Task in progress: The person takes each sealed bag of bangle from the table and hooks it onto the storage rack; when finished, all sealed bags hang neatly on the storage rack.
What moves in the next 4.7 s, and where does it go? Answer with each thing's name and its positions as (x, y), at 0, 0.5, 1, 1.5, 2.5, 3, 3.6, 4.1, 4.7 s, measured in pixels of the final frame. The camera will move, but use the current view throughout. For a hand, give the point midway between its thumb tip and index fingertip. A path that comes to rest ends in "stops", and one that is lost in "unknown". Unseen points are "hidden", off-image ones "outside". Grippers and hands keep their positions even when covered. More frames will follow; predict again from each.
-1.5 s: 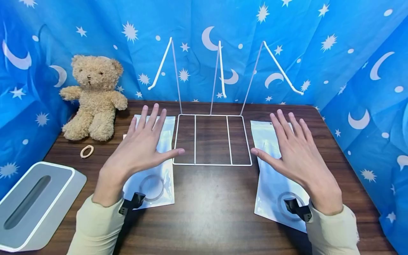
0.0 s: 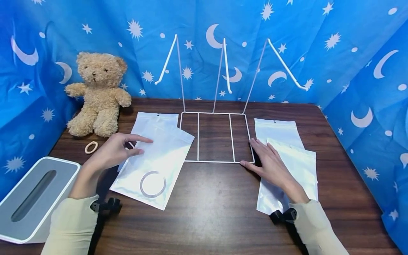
zip bag with brown bangle: (154, 164) (167, 136) (155, 126) (160, 119) (171, 78) (171, 82) (171, 75) stops
zip bag with yellow-green bangle: (156, 122) (156, 122) (156, 122) (156, 122) (156, 122) (156, 122) (156, 122) (148, 142) (141, 146)
left hand: (150, 147) (152, 132) (132, 115) (142, 103) (161, 71) (157, 81) (140, 133) (145, 138) (145, 139)

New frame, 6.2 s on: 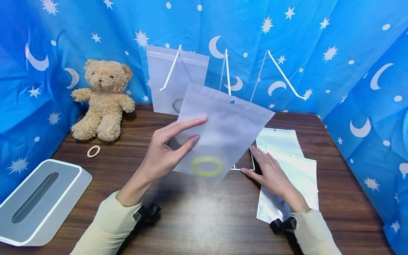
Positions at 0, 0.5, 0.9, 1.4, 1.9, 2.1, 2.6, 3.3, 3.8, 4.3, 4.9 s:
zip bag with yellow-green bangle: (220, 135) (220, 129) (220, 113) (221, 95) (221, 91) (219, 86) stops
left hand: (203, 131) (205, 124) (210, 108) (215, 88) (214, 87) (207, 91) (188, 138) (184, 148) (187, 151) unknown

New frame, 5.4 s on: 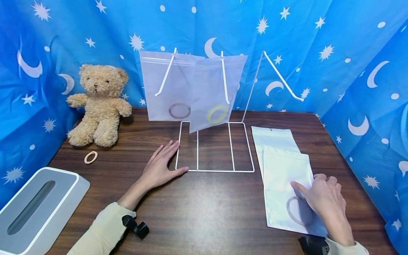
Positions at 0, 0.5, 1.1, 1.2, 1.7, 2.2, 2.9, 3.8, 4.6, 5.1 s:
zip bag with dark brown bangle: (291, 189) (292, 188) (284, 182) (283, 181) (283, 169) (293, 146) (286, 136) (261, 95) (258, 93) (255, 86)
right hand: (307, 182) (305, 179) (297, 168) (297, 167) (303, 160) (314, 137) (306, 127) (280, 87) (281, 87) (300, 119)

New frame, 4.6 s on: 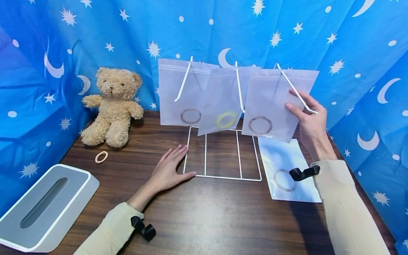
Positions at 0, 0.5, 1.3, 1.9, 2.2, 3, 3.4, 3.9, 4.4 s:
zip bag with pinkish-brown bangle: (286, 168) (286, 168) (288, 167) (296, 169) (307, 168) (281, 154) (255, 150) (246, 146) (243, 145)
right hand: (292, 98) (310, 130) (299, 158) (308, 158) (320, 157) (297, 151) (275, 147) (264, 144) (261, 139)

